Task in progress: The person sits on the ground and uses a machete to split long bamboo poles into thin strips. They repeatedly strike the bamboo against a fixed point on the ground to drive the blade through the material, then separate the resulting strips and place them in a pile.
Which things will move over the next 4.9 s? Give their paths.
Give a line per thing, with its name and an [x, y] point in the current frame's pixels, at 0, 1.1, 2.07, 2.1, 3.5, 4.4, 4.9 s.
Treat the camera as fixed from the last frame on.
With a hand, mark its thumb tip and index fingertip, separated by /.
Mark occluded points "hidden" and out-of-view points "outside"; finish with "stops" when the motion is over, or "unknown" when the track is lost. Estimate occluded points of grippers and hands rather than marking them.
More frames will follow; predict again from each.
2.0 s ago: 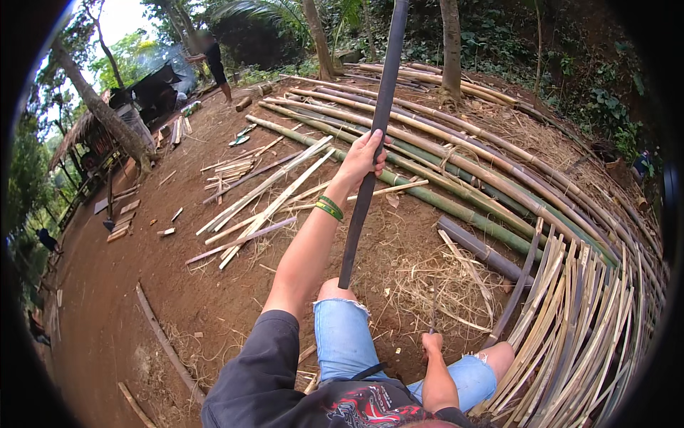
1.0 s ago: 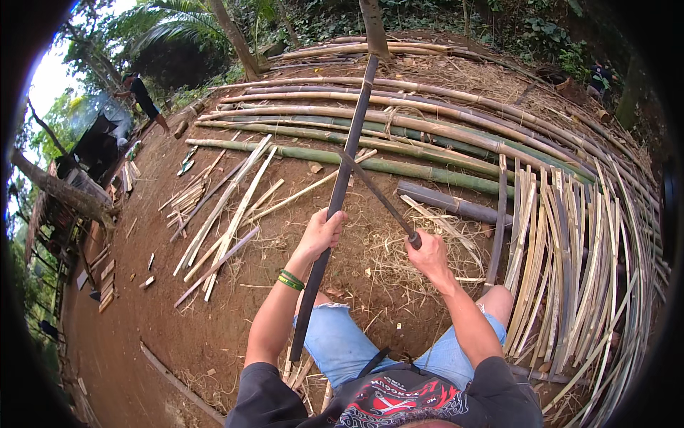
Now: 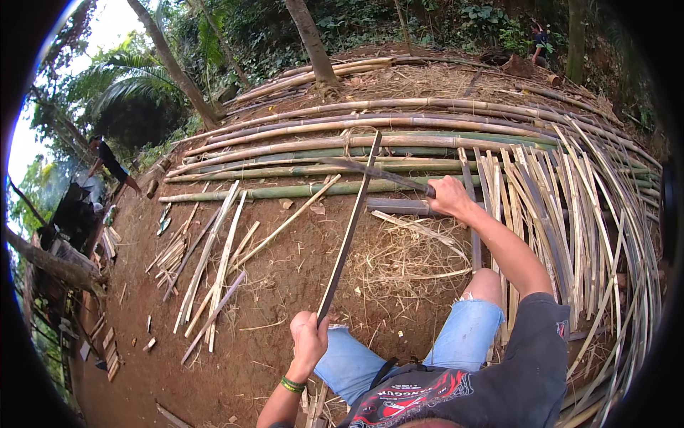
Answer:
machete: [379, 173] [402, 177] [345, 299] [344, 299] [352, 285] [406, 216] [467, 233]
dark bamboo strip: [338, 267] [347, 288] [358, 273] [357, 272] [367, 270] [381, 294] [267, 301]
left hand: [327, 320]/[321, 325] [337, 342]/[331, 348] [352, 320]/[358, 338] [351, 320]/[356, 337] [353, 322]/[361, 345] [359, 345]/[365, 366] [279, 327]/[273, 335]
right hand: [432, 197]/[435, 194] [446, 205]/[450, 204] [399, 282]/[408, 281] [400, 281]/[408, 280] [407, 271]/[414, 269] [442, 234]/[448, 236] [467, 242]/[472, 244]

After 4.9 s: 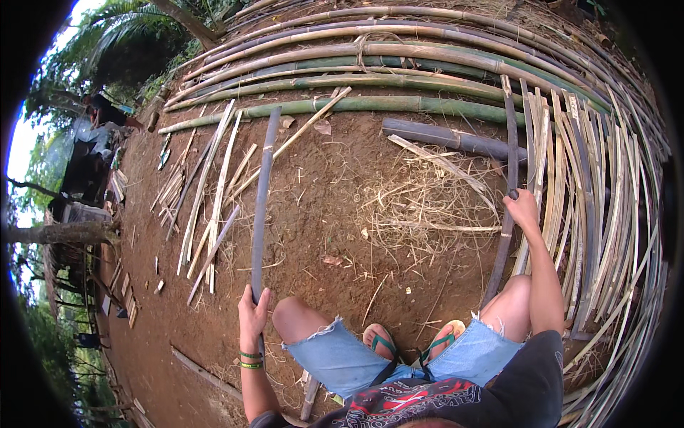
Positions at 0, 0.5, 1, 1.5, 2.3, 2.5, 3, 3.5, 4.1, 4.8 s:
machete: [510, 187] [504, 217] [522, 251] [620, 252] [571, 249] [586, 253] [634, 268] [643, 271] [605, 224] [492, 237]
dark bamboo strip: [258, 251] [275, 210] [287, 222] stops
dark bamboo strip: [584, 198] [584, 198] [584, 198] [584, 198] [584, 198] [584, 198] [584, 198] [606, 251] [511, 215] [417, 232]
left hand: [268, 290]/[262, 297] [304, 216]/[288, 203] [471, 308]/[467, 293] [486, 316]/[485, 305] [531, 290]/[534, 275] [548, 294]/[546, 283] [582, 285]/[570, 277] [578, 262]/[579, 269] [518, 235]/[511, 248] [444, 282]/[433, 295]
right hand: [508, 199]/[513, 202] [514, 240]/[519, 240] [529, 275]/[534, 271] [611, 288]/[606, 282] [549, 300]/[557, 283] [573, 287]/[579, 267] [612, 305]/[618, 290] [617, 309]/[627, 297] [586, 272]/[593, 254] [485, 263]/[486, 260]

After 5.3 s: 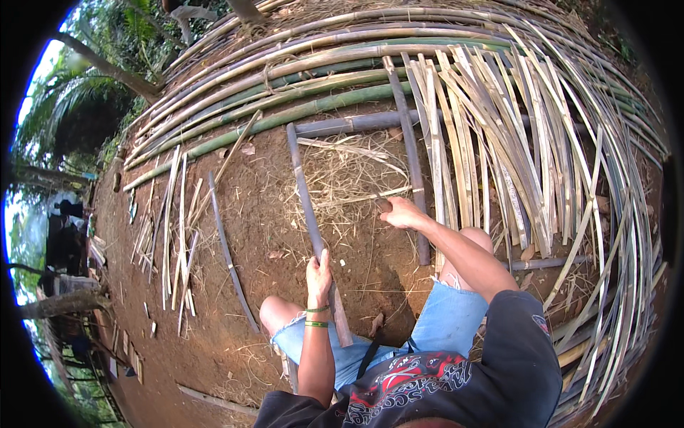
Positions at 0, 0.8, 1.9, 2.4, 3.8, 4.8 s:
machete: [383, 204] [381, 196] [378, 209] [345, 196] [134, 305] [149, 330]
dark bamboo strip: [315, 235] [299, 260] [182, 263] [158, 272] [179, 277] [168, 271]
left hand: [326, 251]/[327, 263] [298, 291]/[299, 274] [173, 319]/[172, 291] [137, 356]/[143, 314] [158, 359]/[173, 313] [161, 378]/[164, 341]
right hand: [383, 217]/[390, 213] [384, 201]/[389, 194] [376, 214]/[388, 213] [362, 219]/[365, 237] [217, 371]/[230, 344] [238, 358]/[248, 336]

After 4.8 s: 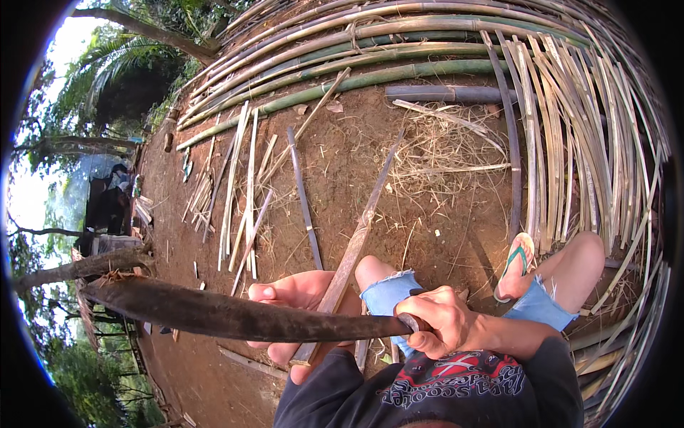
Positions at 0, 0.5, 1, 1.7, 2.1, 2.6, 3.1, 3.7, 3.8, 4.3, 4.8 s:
machete: [256, 319] [361, 197] [309, 257] [358, 169] [395, 169] [397, 162] [407, 184] [404, 184] [373, 212] [373, 220] [372, 226]
dark bamboo strip: [358, 238] [357, 235] [345, 235] [347, 222] [352, 224] [341, 220] [365, 241] [378, 234] [378, 232] [372, 232] [368, 230]
left hand: [291, 388]/[307, 339] [279, 383]/[300, 331] [273, 385]/[290, 333] [255, 371]/[277, 315] [274, 384]/[293, 331] [247, 357]/[264, 309] [229, 397]/[263, 355] [262, 418]/[298, 386] [266, 421]/[300, 391] [254, 407]/[283, 382] [251, 394]/[274, 378]
right hand: [405, 344]/[402, 315] [417, 256]/[428, 259] [406, 293]/[415, 285] [408, 227]/[412, 243] [424, 208]/[429, 223] [418, 194]/[424, 211] [434, 227]/[439, 243] [434, 220]/[443, 235] [423, 247]/[434, 253] [420, 246]/[429, 249] [424, 239]/[434, 242]

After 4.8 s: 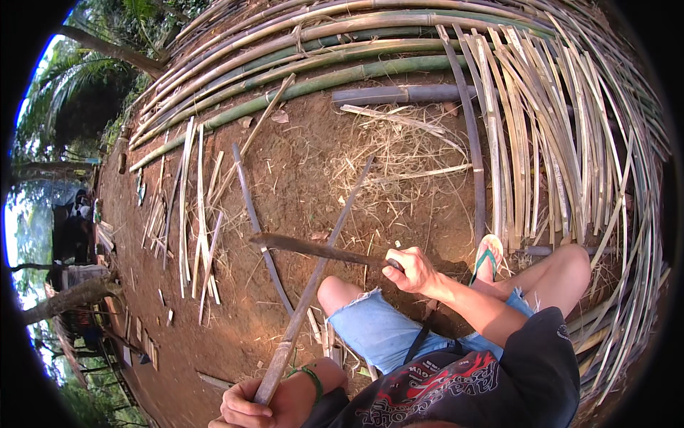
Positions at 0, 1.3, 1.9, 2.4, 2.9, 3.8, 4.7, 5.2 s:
machete: [326, 251] [352, 201] [394, 173] [264, 206] [301, 210] [348, 201] [396, 171] [389, 174]
dark bamboo strip: [315, 278] [278, 277] [282, 269] [255, 277] [270, 269] [278, 253] [294, 240] [279, 247]
left hand: outside outside/[179, 399] [155, 427]/[158, 386] [137, 422]/[133, 371] outside/[152, 384] outside/[149, 386] outside/[152, 384] [133, 416]/[149, 380]
right hand: [384, 261]/[396, 261] [386, 224]/[390, 221] [409, 190]/[418, 204] [330, 291]/[336, 285] [345, 260]/[356, 266] [380, 222]/[384, 229] [403, 191]/[409, 204] [401, 193]/[409, 210]

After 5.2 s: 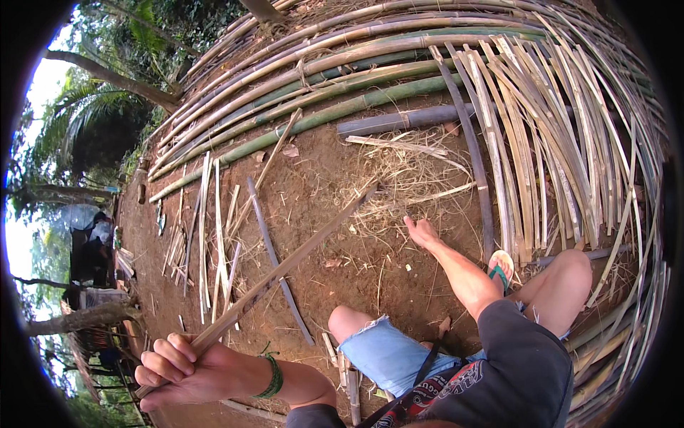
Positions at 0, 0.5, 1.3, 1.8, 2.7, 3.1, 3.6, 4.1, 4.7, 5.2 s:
machete: [392, 201] [364, 202] [362, 219] [380, 207] [377, 209] [383, 211] [413, 228] [430, 267] [392, 131] [168, 253]
dark bamboo strip: [276, 275] [280, 273] [292, 265] [278, 254] [261, 274] [264, 271] [227, 254] [188, 275] [235, 282] [320, 234]
left hand: [143, 408]/[161, 379] [150, 419]/[175, 397] [152, 407]/[180, 411] [121, 386]/[147, 370] [126, 395]/[151, 374] [121, 390]/[148, 370] [94, 329]/[113, 283] [67, 316]/[77, 271] unknown
right hand: [405, 218]/[416, 234] [397, 225]/[409, 238] [397, 230]/[409, 246] [403, 228]/[410, 241] [401, 225]/[413, 240] [408, 224]/[417, 236] [419, 248]/[424, 258] [433, 272]/[434, 286] [432, 188]/[419, 214] [435, 341]/[416, 341]

